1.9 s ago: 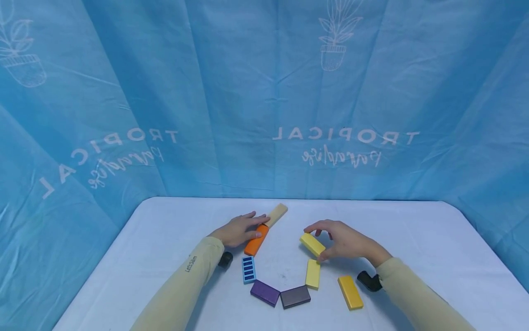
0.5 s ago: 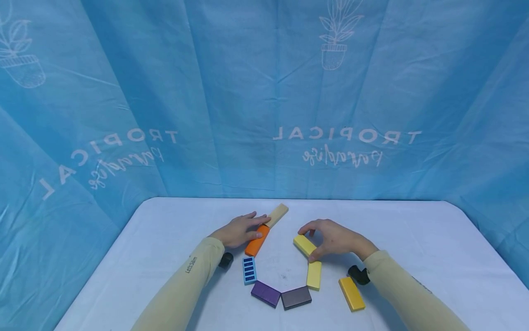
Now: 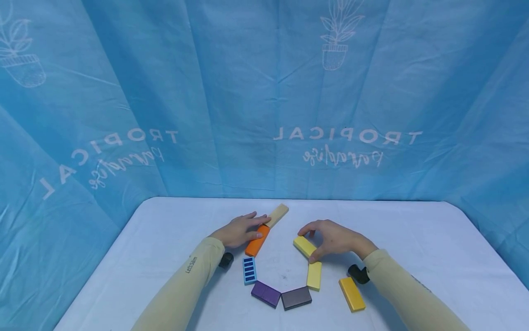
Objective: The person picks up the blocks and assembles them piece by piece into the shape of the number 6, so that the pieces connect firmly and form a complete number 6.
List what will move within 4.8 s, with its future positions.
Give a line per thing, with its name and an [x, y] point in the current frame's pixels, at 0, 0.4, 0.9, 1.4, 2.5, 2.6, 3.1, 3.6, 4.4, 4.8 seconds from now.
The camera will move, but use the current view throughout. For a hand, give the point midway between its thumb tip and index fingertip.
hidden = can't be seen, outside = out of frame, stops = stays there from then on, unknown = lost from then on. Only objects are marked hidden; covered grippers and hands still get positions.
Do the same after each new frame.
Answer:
right hand: [297, 247] [297, 245] [297, 243] [298, 243] [299, 242] [301, 241] [317, 247] [332, 261] [343, 281] [343, 286]

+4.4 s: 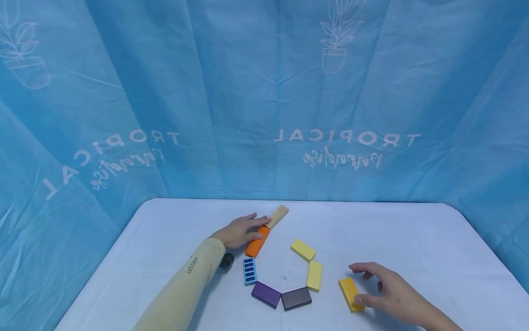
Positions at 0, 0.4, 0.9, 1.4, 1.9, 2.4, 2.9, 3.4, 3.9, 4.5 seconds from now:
golden yellow block: [351, 294] [351, 294] [351, 294] [351, 294] [351, 294] [348, 289] [333, 276] [317, 267] [300, 258] [286, 254]
right hand: [343, 281] [343, 286] [342, 294] [340, 293] [340, 295] [337, 288] [322, 276] [306, 267] [290, 259] [278, 254]

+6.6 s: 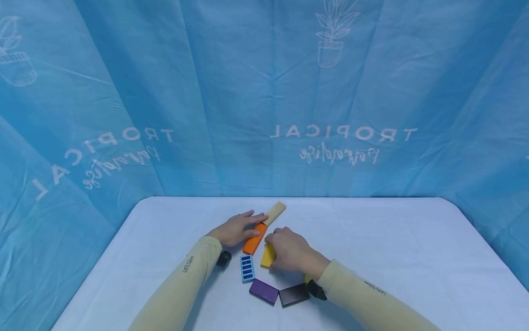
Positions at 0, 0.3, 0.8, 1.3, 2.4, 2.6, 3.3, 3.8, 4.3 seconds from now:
right hand: [262, 255] [261, 256] [259, 253] [258, 251] [264, 244] [270, 240] [291, 241] [292, 245] [289, 245]

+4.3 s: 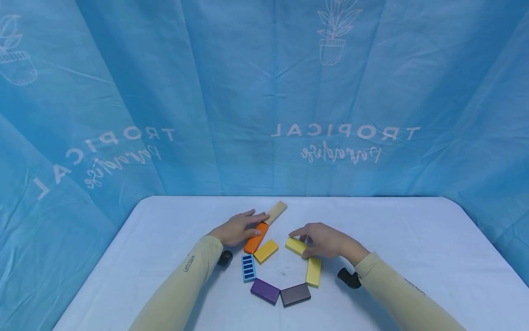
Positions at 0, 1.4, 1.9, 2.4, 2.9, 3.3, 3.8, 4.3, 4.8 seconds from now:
right hand: [290, 245] [284, 247] [296, 243] [305, 261] [308, 273] [310, 272] [306, 270] stops

